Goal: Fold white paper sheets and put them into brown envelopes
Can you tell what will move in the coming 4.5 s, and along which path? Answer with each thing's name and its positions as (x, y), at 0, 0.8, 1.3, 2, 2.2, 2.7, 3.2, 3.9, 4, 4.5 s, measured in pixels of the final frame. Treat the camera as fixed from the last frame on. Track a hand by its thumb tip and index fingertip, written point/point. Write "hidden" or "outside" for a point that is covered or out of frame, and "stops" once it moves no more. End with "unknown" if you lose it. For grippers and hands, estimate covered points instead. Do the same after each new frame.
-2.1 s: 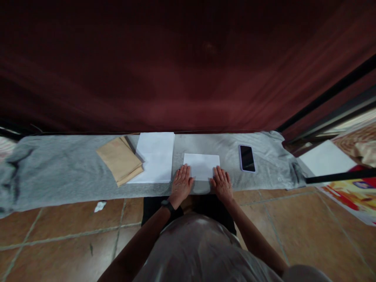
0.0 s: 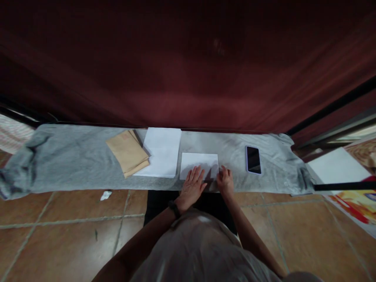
folded white paper sheet: (200, 167) (200, 167) (200, 167) (200, 167) (200, 167) (200, 168) (206, 162) (203, 168) stops
left hand: (205, 184)/(205, 174) (192, 180)/(191, 168) (205, 170)/(203, 159) (201, 171)/(200, 160) (198, 171)/(195, 160) (194, 180)/(193, 168) (199, 183)/(204, 171) (193, 185)/(201, 180) (190, 186)/(200, 180) (186, 180)/(196, 174)
right hand: (218, 173)/(220, 166) (209, 176)/(212, 165) (212, 176)/(215, 165) (205, 165)/(204, 157) (211, 162)/(211, 154) (217, 160)/(215, 161) (217, 173)/(218, 176) (219, 185)/(212, 178) (219, 185)/(211, 179) (219, 178)/(212, 174)

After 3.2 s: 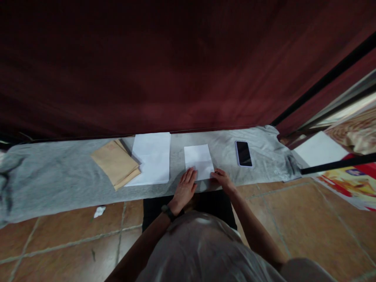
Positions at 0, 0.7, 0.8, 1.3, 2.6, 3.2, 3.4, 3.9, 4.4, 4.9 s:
folded white paper sheet: (199, 162) (196, 169) (196, 169) (196, 168) (199, 170) (197, 171) (196, 168) stops
left hand: (194, 184)/(197, 172) (188, 188)/(195, 181) (185, 188)/(194, 181) (180, 183)/(189, 175) (180, 174)/(188, 170) (188, 185)/(189, 184) (187, 174)/(186, 176) (187, 168)/(186, 168) (188, 163)/(184, 163) (188, 162)/(184, 163)
right hand: (210, 172)/(212, 175) (214, 184)/(206, 178) (213, 183)/(205, 178) (212, 176)/(206, 174) (212, 171)/(210, 170) (211, 183)/(207, 182) (208, 173)/(208, 174) (208, 170)/(209, 171) (208, 166)/(209, 165) (197, 170)/(198, 161)

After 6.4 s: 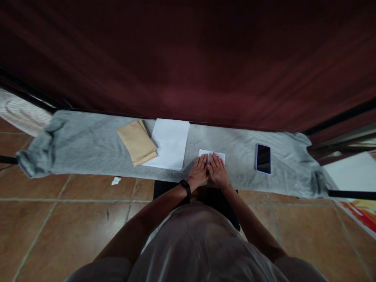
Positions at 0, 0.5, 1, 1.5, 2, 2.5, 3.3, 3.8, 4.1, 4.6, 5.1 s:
left hand: (212, 174)/(211, 160) (206, 169)/(206, 158) (211, 164)/(212, 154) (208, 164)/(207, 153) (209, 165)/(207, 154) (198, 159)/(193, 151) (199, 164)/(197, 156) (207, 183)/(208, 174) (208, 186)/(210, 175) (208, 187)/(212, 173) (207, 187)/(210, 176)
right hand: (210, 167)/(210, 156) (215, 167)/(217, 157) (215, 166)/(217, 156) (217, 159)/(216, 152) (218, 155)/(216, 151) (220, 159)/(218, 160) (205, 165)/(202, 160) (202, 162)/(199, 156) (200, 161)/(197, 153) (200, 157)/(199, 149) (203, 163)/(200, 156)

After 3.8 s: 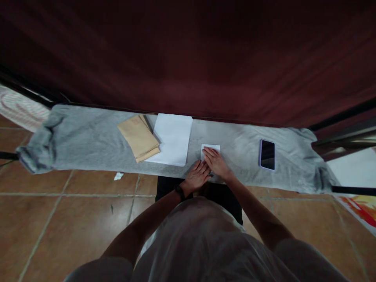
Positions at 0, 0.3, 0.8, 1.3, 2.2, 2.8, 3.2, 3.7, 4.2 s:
left hand: (211, 178)/(211, 169) (211, 182)/(213, 170) (211, 182)/(215, 169) (210, 182)/(213, 172) (214, 168)/(212, 156) (211, 164)/(212, 154) (208, 181)/(212, 167) (207, 182)/(209, 172) (207, 181)/(210, 171)
right hand: (205, 158)/(201, 152) (203, 157)/(200, 149) (203, 153)/(201, 144) (206, 159)/(203, 152) (212, 175)/(211, 164) (211, 175)/(211, 164) (213, 176)/(212, 165) (209, 173)/(206, 163) (205, 160)/(202, 153)

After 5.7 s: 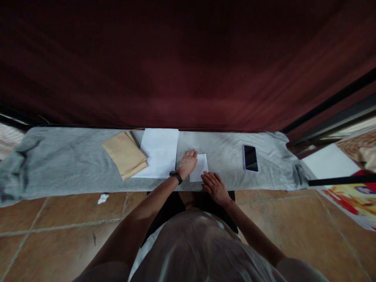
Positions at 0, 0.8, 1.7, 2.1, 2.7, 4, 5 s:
right hand: (205, 187)/(201, 177) (203, 181)/(201, 169) (197, 184)/(197, 171) (202, 184)/(201, 172) (201, 184)/(201, 172) (206, 181)/(205, 170) (202, 178)/(202, 167)

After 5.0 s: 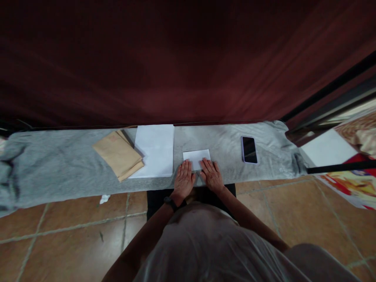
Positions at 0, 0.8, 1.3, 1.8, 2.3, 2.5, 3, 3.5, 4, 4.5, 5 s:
left hand: (193, 175)/(191, 162) (199, 173)/(197, 161) (195, 171)/(193, 159) (193, 170)/(189, 159) (205, 169)/(203, 158) (200, 168)/(197, 158) (204, 166)/(201, 156) (193, 168)/(189, 156) (190, 166)/(185, 155) (187, 161)/(185, 155) (188, 157)/(187, 153)
right hand: (201, 174)/(200, 162) (202, 173)/(200, 162) (201, 173)/(200, 162) (201, 173)/(200, 163) (204, 175)/(201, 163) (202, 173)/(200, 163) (202, 174)/(200, 163) (198, 168)/(197, 159) (207, 164)/(209, 154) (210, 159)/(210, 152) (195, 176)/(196, 158)

